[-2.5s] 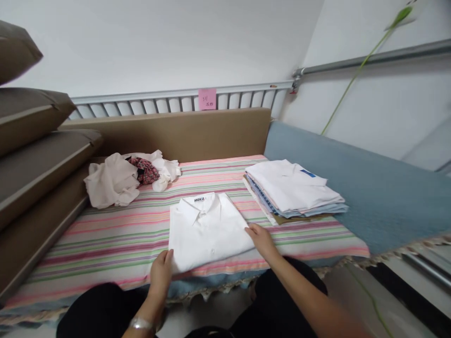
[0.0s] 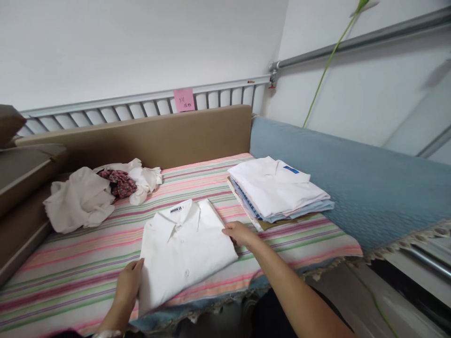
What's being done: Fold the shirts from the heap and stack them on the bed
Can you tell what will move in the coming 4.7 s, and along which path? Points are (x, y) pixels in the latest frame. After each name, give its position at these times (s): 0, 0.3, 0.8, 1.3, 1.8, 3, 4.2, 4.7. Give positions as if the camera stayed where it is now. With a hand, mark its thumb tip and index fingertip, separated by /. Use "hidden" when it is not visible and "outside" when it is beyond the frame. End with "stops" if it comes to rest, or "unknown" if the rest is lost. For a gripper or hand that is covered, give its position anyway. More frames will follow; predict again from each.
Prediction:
right hand: (224, 233)/(227, 238) (230, 228)/(230, 232) (227, 233)/(227, 236) (225, 237)/(224, 238) (222, 224)/(229, 237) (223, 229)/(227, 239) (214, 205)/(216, 213) (215, 207)/(216, 213)

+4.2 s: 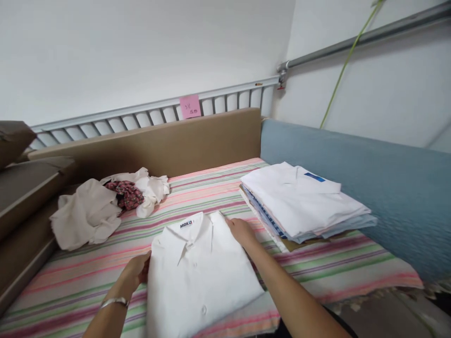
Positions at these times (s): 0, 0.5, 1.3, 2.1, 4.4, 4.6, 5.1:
white collared shirt: (199, 273) (201, 275) (205, 271) (207, 258) (207, 275) (214, 277) (209, 277)
left hand: (157, 249)/(153, 262) (150, 251)/(152, 256) (194, 221)/(197, 217) (216, 220)/(226, 223) (224, 218)/(221, 218) (226, 218)/(222, 216) (228, 217)/(229, 212)
right hand: (227, 220)/(229, 229) (227, 221)/(229, 228) (231, 234)/(230, 232) (232, 234)/(225, 225) unknown

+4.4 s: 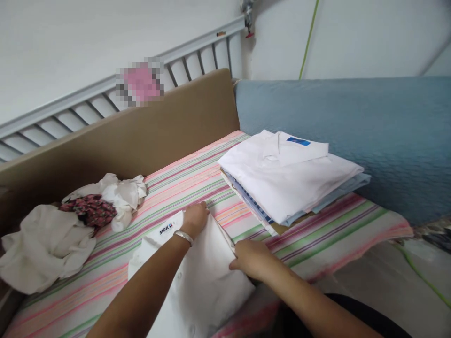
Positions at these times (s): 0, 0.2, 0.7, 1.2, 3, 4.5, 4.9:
white collared shirt: (197, 280) (205, 279) (210, 274) (209, 253) (211, 200) (257, 187) (249, 185)
left hand: (208, 211)/(205, 211) (209, 211)/(205, 209) (210, 212)/(210, 204) (197, 287)/(190, 261) unknown

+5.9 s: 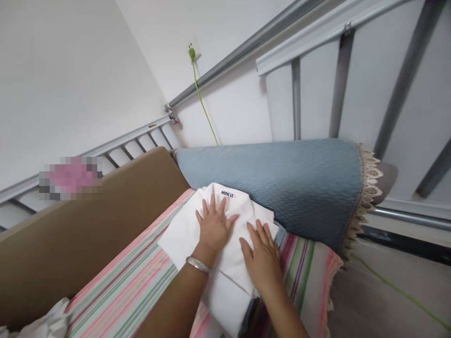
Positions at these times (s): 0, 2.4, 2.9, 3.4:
white collared shirt: (222, 252) (200, 292) stops
left hand: (233, 217)/(223, 200) outside outside unknown

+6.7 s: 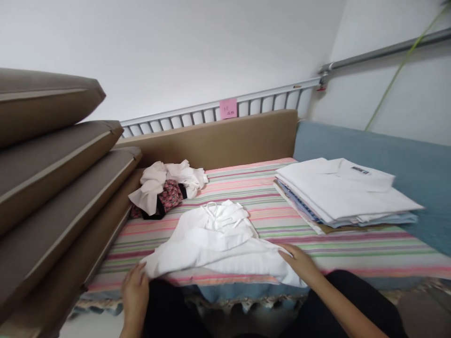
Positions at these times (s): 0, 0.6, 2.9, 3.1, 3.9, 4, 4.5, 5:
white short-sleeved blouse: (215, 246) (216, 242) (235, 243) (238, 243) (231, 234) (230, 228) (221, 221) (224, 225)
left hand: (147, 271)/(148, 262) (182, 251)/(182, 252) (207, 277)/(208, 282) (201, 284)/(201, 285) (179, 237)/(176, 238) (181, 226)/(179, 230) (183, 207)/(183, 207) (185, 215)/(180, 216)
right hand: (279, 249)/(272, 244) (260, 249)/(258, 243) (309, 261)/(308, 261) (318, 264)/(314, 262) (259, 225)/(257, 209) (243, 222)/(242, 207) (236, 221)/(236, 212) (225, 222)/(225, 215)

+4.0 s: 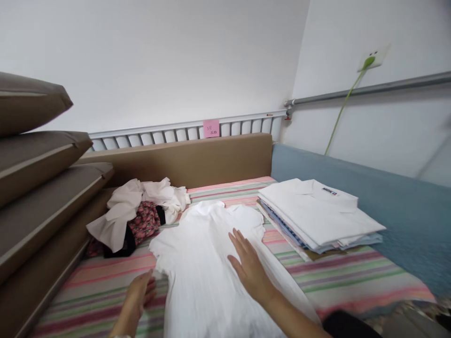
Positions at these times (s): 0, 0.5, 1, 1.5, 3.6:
white short-sleeved blouse: (215, 268) (204, 255) (208, 259) (208, 256) (204, 254)
left hand: (154, 266)/(152, 271) (158, 239)/(158, 239) (161, 249)/(155, 249) (195, 265)/(205, 260) (166, 245)/(162, 245)
right hand: (230, 258)/(229, 237) (222, 253)/(221, 241) (209, 255)/(209, 245) (178, 237)/(182, 233) (224, 225)/(222, 218)

